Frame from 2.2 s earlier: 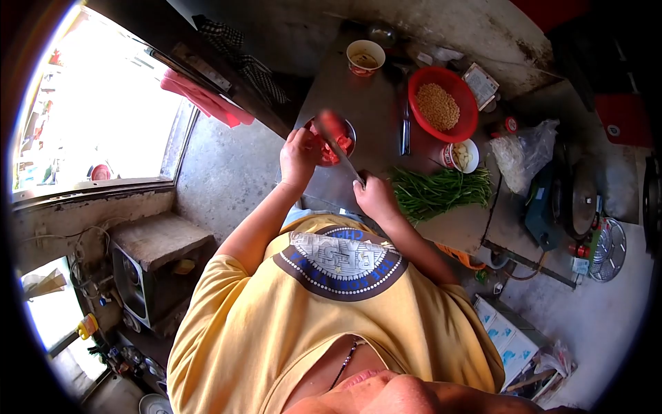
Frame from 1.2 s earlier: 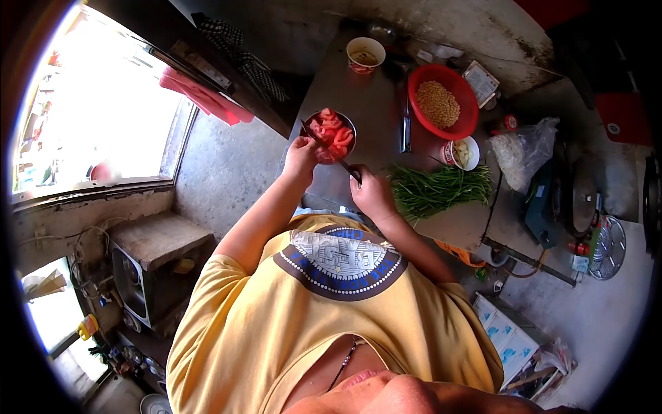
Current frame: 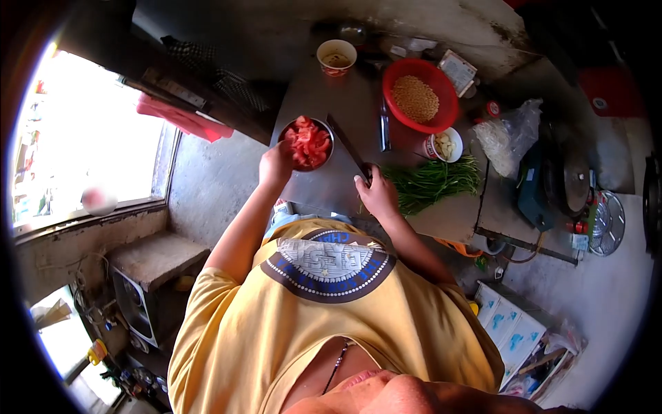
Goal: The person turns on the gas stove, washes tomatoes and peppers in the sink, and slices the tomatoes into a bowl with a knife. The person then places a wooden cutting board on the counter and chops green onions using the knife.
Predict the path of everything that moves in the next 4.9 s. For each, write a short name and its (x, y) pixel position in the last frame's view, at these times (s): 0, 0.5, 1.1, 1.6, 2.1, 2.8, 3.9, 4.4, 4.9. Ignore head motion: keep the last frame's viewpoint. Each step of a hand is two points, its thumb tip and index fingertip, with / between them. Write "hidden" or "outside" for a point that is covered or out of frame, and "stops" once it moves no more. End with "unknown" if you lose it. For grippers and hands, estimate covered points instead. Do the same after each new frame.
cleaver with wooden handle: (350, 148) (353, 104) stops
metal bowl of tomato slices: (306, 143) (310, 137) (357, 124) (468, 169) (505, 195) stops
wooden cutting board: hidden hidden hidden hidden hidden hidden (287, 167) (235, 263) (252, 289)
left hand: (291, 152)/(288, 147) (290, 150)/(287, 149) (335, 131)/(328, 128) (433, 162)/(430, 152) (356, 161)/(359, 158) (278, 200)/(284, 195) (249, 331)/(250, 328) (237, 303)/(259, 304) (230, 326)/(233, 316)
right hand: (360, 177)/(366, 167) (360, 137)/(364, 124) (397, 155)/(395, 154) (467, 191)/(468, 189) (498, 208)/(494, 208) (381, 198)/(380, 191) (299, 183)/(304, 178) (269, 254)/(272, 255) (400, 229)/(408, 209)

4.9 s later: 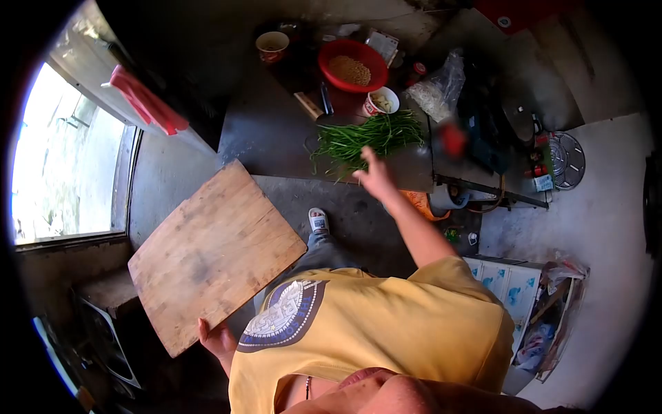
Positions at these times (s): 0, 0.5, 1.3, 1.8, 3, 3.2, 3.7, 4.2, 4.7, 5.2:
cleaver with wooden handle: (295, 85) (295, 85) (295, 85) hidden (293, 70) (334, 82) (381, 154) (321, 135) (349, 131) (350, 133)
wooden cutting board: (215, 254) (252, 226) (254, 206) (274, 181) (287, 154) stops
bunch of green onions: (367, 138) (367, 138) (384, 135) (328, 112) (291, 143) (291, 143) (287, 140) (279, 143) (288, 126) (299, 133)
left hand: (200, 322)/(202, 309) (236, 302)/(236, 290) (230, 274)/(229, 264) (251, 226)/(253, 220) (279, 217)/(276, 215) (279, 187)/(276, 163) (311, 139)/(311, 125) (301, 146)/(298, 133) (309, 138)/(307, 117) (328, 150)/(325, 114)
right hand: (358, 173)/(360, 150) (388, 138)/(378, 126) (400, 135)/(397, 126) (359, 128)/(359, 114) (312, 79)/(316, 72) (347, 101)/(350, 92) (377, 181)/(380, 187) (329, 155)/(336, 156) (354, 151)/(361, 157) (360, 154)/(367, 156)

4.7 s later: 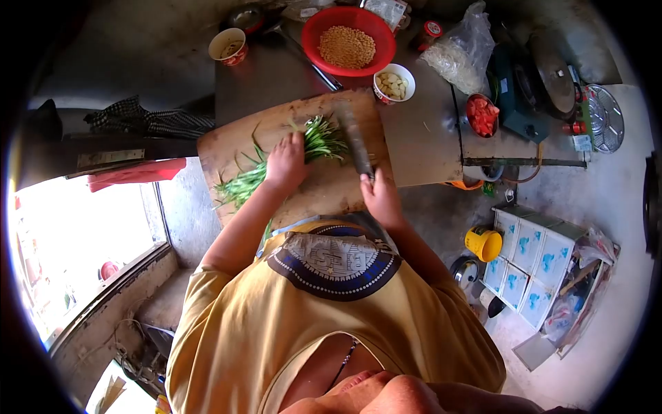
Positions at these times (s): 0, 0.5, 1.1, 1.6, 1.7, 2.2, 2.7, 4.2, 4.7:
cleaver with wooden handle: (355, 143) (357, 143) (346, 141) (348, 129) (344, 139) (325, 145) (320, 162) (294, 164) (290, 168)
bunch of green onions: (281, 160) (297, 156) (297, 161) (292, 165) (292, 165) (290, 164) (294, 160) (300, 155) (305, 147)
left hand: (309, 163)/(300, 140) (335, 163)/(323, 120) (329, 153)/(323, 137) (325, 161)/(317, 132) (325, 161)/(315, 131) (317, 171)/(306, 151) (319, 177)/(293, 143) (286, 174)/(283, 165) (286, 173)/(265, 154)
right hand: (361, 177)/(371, 180) (369, 178)/(378, 177) (357, 170)/(365, 164) (360, 165)/(370, 166) (360, 175)/(370, 174) (338, 173)/(349, 172) (341, 191)/(351, 189) (314, 184)/(324, 181) (315, 191)/(325, 186)

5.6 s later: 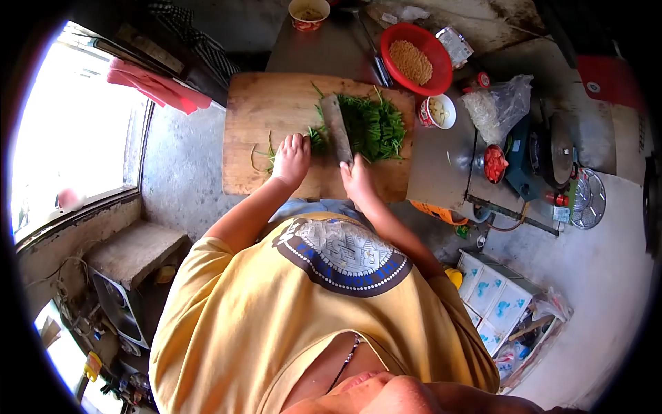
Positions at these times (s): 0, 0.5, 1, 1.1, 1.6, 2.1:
cleaver with wooden handle: (337, 130) (320, 137) (303, 148) (309, 144) (440, 178) hidden
small tuft of green onion ends: hidden hidden hidden (297, 149) (303, 203) (273, 279)
left hand: (306, 152)/(304, 137) (301, 167)/(293, 146) (293, 162)/(291, 154) (293, 161)/(291, 155) (298, 198)/(303, 191) (275, 280)/(277, 275)
right hand: (342, 164)/(350, 163) (331, 165)/(339, 164) (323, 176)/(330, 171) (327, 174)/(336, 171) (439, 203)/(449, 195) (430, 186)/(433, 176)

